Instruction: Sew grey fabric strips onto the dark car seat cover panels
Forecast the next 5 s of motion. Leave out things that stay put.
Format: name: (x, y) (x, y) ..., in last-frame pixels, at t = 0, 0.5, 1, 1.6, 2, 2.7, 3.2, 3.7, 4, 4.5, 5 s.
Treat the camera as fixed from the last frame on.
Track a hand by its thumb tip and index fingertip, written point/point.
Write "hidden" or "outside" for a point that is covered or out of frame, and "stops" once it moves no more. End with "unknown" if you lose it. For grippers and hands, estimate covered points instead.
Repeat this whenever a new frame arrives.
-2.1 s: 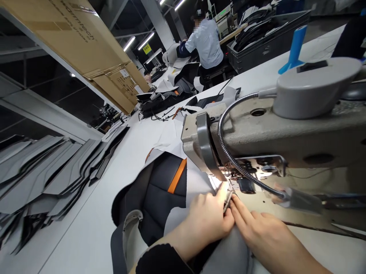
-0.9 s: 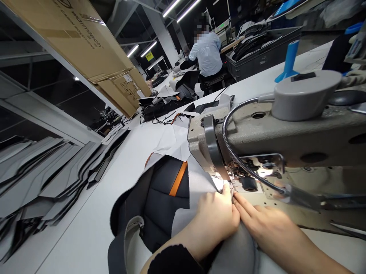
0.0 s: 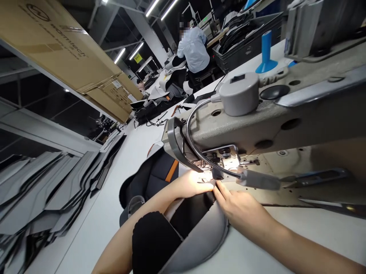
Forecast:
blue-handled thread snips: (316, 178) (316, 178) (316, 178) (316, 178) (316, 178) (244, 184) (229, 178) (255, 186) (277, 192) stops
left hand: (213, 185)/(217, 183) (213, 182)/(213, 190) (211, 188)/(219, 189) (211, 187)/(215, 190) (208, 197)/(226, 193) (208, 191)/(207, 192) (208, 193)/(212, 195) (211, 193)/(209, 193) (209, 192)/(212, 191) (204, 182)/(211, 184) (212, 197)/(215, 180)
right hand: (231, 199)/(216, 185) (227, 195)/(217, 187) (228, 196)/(220, 191) (232, 196)/(219, 190) (272, 207)/(248, 196) (238, 187)/(234, 181) (236, 180)/(229, 181) unknown

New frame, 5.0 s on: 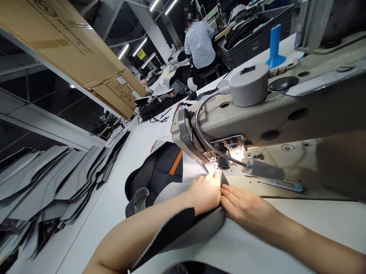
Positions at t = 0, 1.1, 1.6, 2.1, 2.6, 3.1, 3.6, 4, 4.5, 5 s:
left hand: (216, 189)/(218, 173) (217, 184)/(220, 178) (220, 183)/(224, 187) unknown
right hand: (229, 203)/(219, 197) (234, 195)/(224, 196) (233, 196)/(221, 192) (230, 209)/(228, 212) (209, 220)/(207, 212) (212, 218)/(205, 207) (217, 210)/(209, 200) (217, 211)/(207, 198) (214, 212)/(204, 203) (211, 218)/(205, 213)

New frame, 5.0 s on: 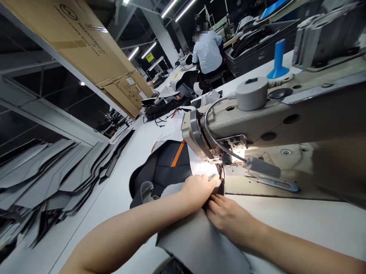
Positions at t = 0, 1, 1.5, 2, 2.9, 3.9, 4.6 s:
dark car seat cover with orange stripe and grey panels: (173, 183) (174, 186) (168, 191) (165, 204) (170, 193) (173, 182) (174, 173)
left hand: (209, 190)/(218, 179) (223, 190)/(225, 178) (165, 242)/(177, 249) outside/(225, 273) (212, 213)/(221, 204) (217, 193)/(221, 193) (216, 182)/(221, 183)
right hand: (211, 212)/(206, 208) (229, 202)/(213, 195) unknown

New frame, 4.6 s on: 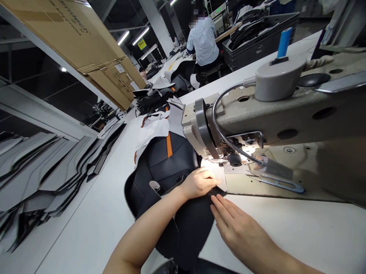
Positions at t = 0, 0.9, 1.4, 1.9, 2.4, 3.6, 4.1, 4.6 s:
dark car seat cover with orange stripe and grey panels: (170, 174) (170, 161) (169, 162) (170, 161) (173, 160) (139, 240) (141, 226) (153, 225)
left hand: (216, 182)/(221, 183) (214, 161)/(218, 161) unknown
right hand: (219, 223)/(211, 207) (218, 209)/(211, 194) (221, 210)/(211, 195) (219, 211)/(210, 196) (218, 233)/(204, 232) (169, 224)/(172, 183) (181, 209)/(185, 186) (191, 207)/(195, 197)

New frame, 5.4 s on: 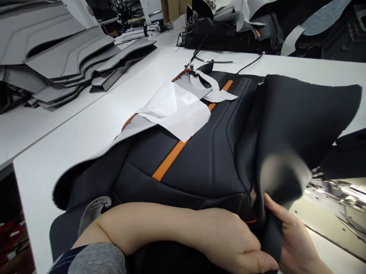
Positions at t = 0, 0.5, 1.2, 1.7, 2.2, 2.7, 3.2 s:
dark car seat cover with orange stripe and grey panels: (177, 183) (168, 178) (179, 181) (185, 179) (192, 165) (204, 180) (206, 183)
left hand: outside/(245, 268) (229, 148)/(233, 154) (271, 213)/(270, 196) (324, 253)/(330, 216) (281, 180)/(285, 174) (306, 199)/(304, 185) (309, 199)/(302, 188)
right hand: (260, 195)/(247, 199) (312, 260)/(264, 186) (278, 208)/(264, 186) (275, 207)/(261, 196) (288, 197)/(270, 182) (314, 215)/(291, 194) (320, 217)/(294, 195)

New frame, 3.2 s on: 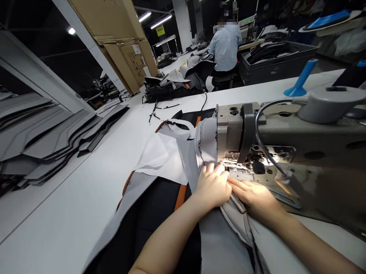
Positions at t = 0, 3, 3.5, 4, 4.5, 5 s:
dark car seat cover with orange stripe and grey panels: (180, 200) (177, 191) (176, 187) (170, 193) (173, 192) (173, 196)
pale grey fabric strip: hidden hidden hidden (250, 230) (242, 222) (238, 223)

